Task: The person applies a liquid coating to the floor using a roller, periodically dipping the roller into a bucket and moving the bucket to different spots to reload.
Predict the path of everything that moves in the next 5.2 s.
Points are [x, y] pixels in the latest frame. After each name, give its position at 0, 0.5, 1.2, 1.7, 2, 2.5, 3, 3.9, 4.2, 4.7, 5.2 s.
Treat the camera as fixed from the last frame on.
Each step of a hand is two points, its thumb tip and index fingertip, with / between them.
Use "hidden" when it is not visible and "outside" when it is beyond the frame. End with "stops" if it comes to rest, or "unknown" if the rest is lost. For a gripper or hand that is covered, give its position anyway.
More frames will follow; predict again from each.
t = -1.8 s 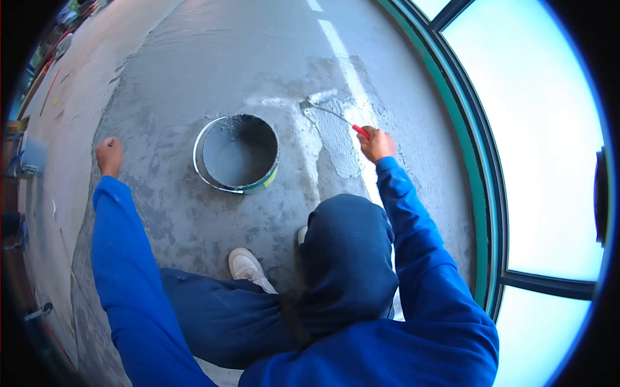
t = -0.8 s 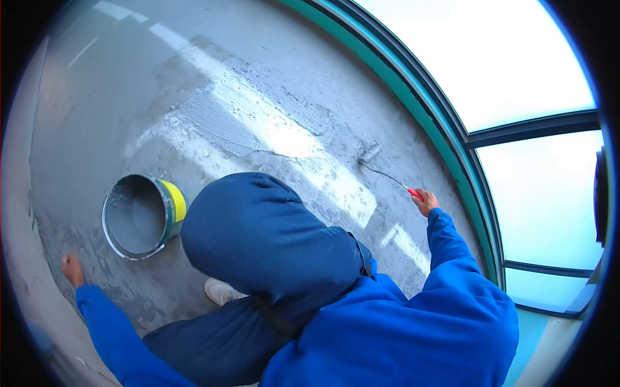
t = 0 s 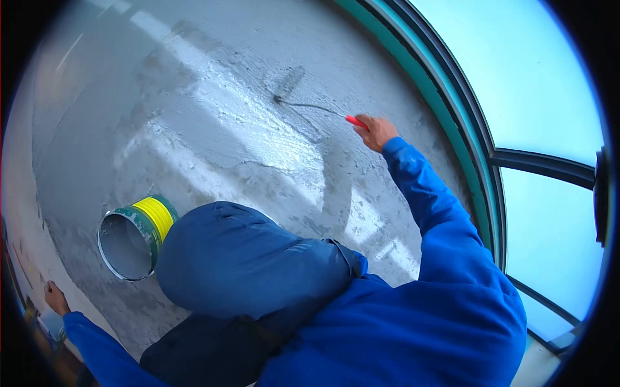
paint roller with red handle: [318, 107] [403, 212] [334, 111] [195, 46] [159, 30] [178, 41] [321, 141] [351, 101] [262, 37] [155, 10] [200, 38]
left hand: [50, 281]/[51, 283] [60, 266]/[62, 268] [66, 280]/[67, 281] [77, 293]/[78, 293] [84, 294]/[84, 295] [83, 289]/[84, 291] [70, 263]/[69, 263] [71, 276]/[75, 280] [79, 287]/[81, 289] [92, 302]/[94, 304] [87, 294]/[89, 296]
right hand: [357, 128]/[356, 120] [430, 239]/[431, 231] [372, 134]/[372, 125] [222, 55]/[227, 49] [179, 31]/[189, 26] [204, 50]/[211, 45] [355, 174]/[358, 165] [386, 128]/[388, 122] [297, 47]/[301, 43] [176, 2]/outside [229, 45]/[231, 38]

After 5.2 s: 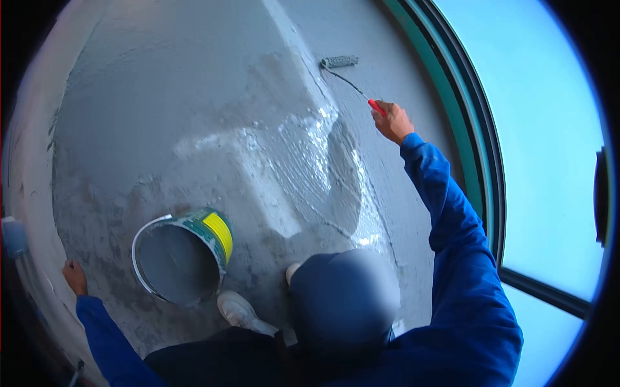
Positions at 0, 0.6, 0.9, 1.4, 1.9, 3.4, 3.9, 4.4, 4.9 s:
paint roller with red handle: [349, 82] [398, 278] [405, 305] [376, 235] [318, 106] [382, 273] [395, 268] [345, 115] [280, 14]
left hand: [74, 261]/[74, 263] [68, 221]/[67, 221] [68, 216]/[68, 215] [69, 228]/[70, 229] [77, 234]/[78, 237] [74, 216]/[74, 215] [71, 222]/[72, 222] [77, 238]/[76, 238] [83, 249]/[80, 250]
right hand: [376, 112]/[376, 104] [410, 311]/[414, 303] [416, 335]/[421, 328] [395, 272]/[400, 262] [343, 138]/[347, 133] [397, 308]/[402, 300] [412, 302]/[417, 295] [372, 151]/[376, 147] [304, 27]/[311, 27]

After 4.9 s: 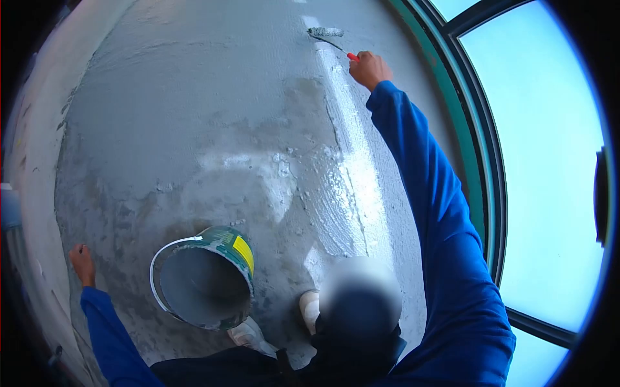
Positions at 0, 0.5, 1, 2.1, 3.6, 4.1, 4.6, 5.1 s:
paint roller with red handle: [332, 44] [365, 129] [394, 299] [386, 171] [383, 306] [375, 284] [344, 163] [316, 58]
left hand: [84, 246]/[80, 246] [77, 232]/[73, 230] [72, 210]/[71, 207] [76, 232]/[75, 231] [78, 209]/[76, 205] [103, 183]/[103, 180] [74, 231]/[73, 228] [66, 284]/[65, 285]
right hand: [354, 62]/[359, 63] [390, 165]/[392, 162] [405, 334]/[409, 328] [406, 211]/[408, 206] [394, 341]/[397, 338] [386, 344]/[390, 339] [362, 198]/[367, 197] [338, 78]/[346, 74]

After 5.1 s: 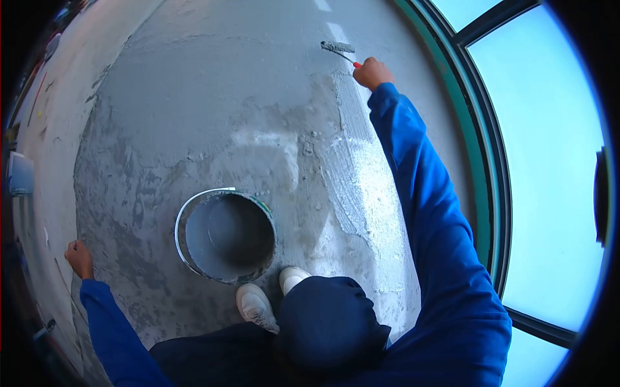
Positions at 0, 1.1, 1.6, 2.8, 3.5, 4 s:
paint roller with red handle: [342, 55] [379, 293] [368, 257] [324, 82] [367, 280] [374, 237]
left hand: [77, 240]/[75, 242] [106, 176]/[103, 175] [97, 186]/[95, 186] [100, 196]/[97, 195] [99, 181]/[96, 179] [91, 189]/[88, 187]
right hand: [359, 72]/[365, 70] [387, 331]/[391, 330] [382, 298]/[389, 287] [343, 100]/[344, 96] [381, 320]/[386, 309] [387, 279]/[391, 267]

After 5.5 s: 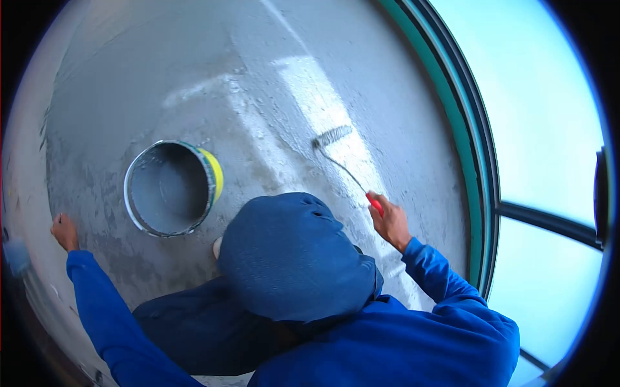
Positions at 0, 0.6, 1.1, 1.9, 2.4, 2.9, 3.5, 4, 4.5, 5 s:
paint roller with red handle: [343, 168] [391, 201] [314, 62] [257, 6] [355, 160] [407, 231] [365, 108] outside outside [357, 142]
left hand: [62, 213]/[58, 214] [61, 204]/[61, 205] [60, 227]/[59, 229] [70, 247]/[68, 249] [62, 210]/[60, 211] [59, 201]/[57, 202] [55, 221]/[54, 222] [63, 242]/[61, 244] [68, 245]/[66, 246] [62, 212]/[60, 214]
right hand: [373, 208]/[373, 195] [412, 237]/[413, 226] [344, 91]/[342, 81] [283, 15]/[280, 10] [386, 198]/[385, 185] [422, 266]/[425, 257] [394, 141]/[393, 129] [304, 6]/[303, 2] [299, 8]/[299, 4] [387, 181]/[388, 167]

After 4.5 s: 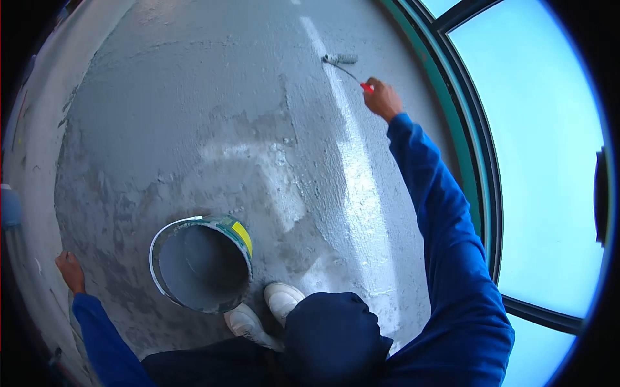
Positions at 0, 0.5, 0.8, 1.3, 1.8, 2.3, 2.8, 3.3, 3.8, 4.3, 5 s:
paint roller with red handle: [346, 72] [387, 247] [391, 314] [376, 293] [372, 326] [356, 285] [307, 149] [280, 82] [320, 252] [276, 176] [291, 182]
left hand: [68, 253]/[65, 252] [68, 224]/[65, 222] [72, 210]/[70, 209] [68, 218]/[67, 218] [68, 218]/[67, 219] [71, 222]/[70, 224] [74, 233]/[72, 232] [78, 233]/[76, 232] [78, 215]/[75, 212] [75, 224]/[73, 221] [74, 228]/[71, 225]
right hand: [368, 92]/[368, 85] [404, 286]/[408, 274] [404, 345]/[408, 336] [391, 327]/[395, 316] [389, 358]/[391, 348] [377, 322]/[379, 311] [325, 189]/[328, 177] [301, 99]/[302, 93] [349, 294]/[352, 279] [304, 212]/[305, 202] [319, 219]/[321, 211]

